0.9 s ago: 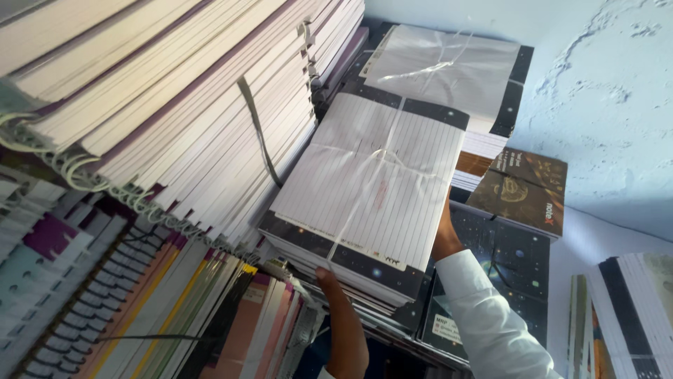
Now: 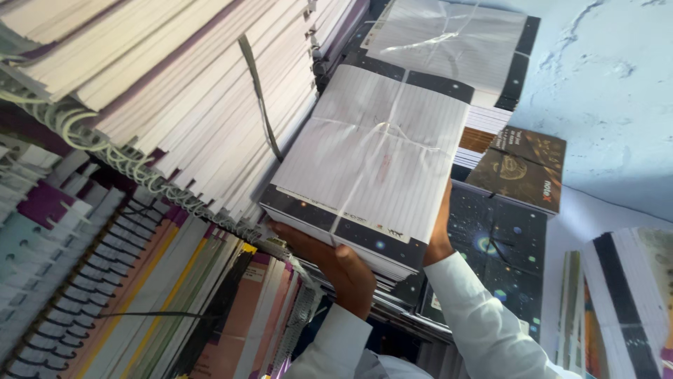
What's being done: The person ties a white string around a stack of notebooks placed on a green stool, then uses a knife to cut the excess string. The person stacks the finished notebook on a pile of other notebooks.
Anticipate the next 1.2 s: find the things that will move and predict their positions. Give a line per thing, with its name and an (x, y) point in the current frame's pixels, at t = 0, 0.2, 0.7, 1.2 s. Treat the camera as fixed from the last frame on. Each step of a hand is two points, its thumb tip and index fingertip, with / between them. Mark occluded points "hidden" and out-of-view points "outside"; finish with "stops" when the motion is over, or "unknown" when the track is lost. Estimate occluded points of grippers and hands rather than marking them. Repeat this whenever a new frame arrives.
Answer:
tied notebook bundle with lined paper on top: (370, 164) (374, 162) (412, 163) (510, 201)
left hand: (341, 251)/(279, 226) (343, 248)/(281, 225) (407, 268)/(394, 226) (489, 327)/(470, 274)
right hand: (439, 173)/(415, 162) (451, 173)/(419, 165) (472, 213)/(444, 200) (541, 288)/(501, 255)

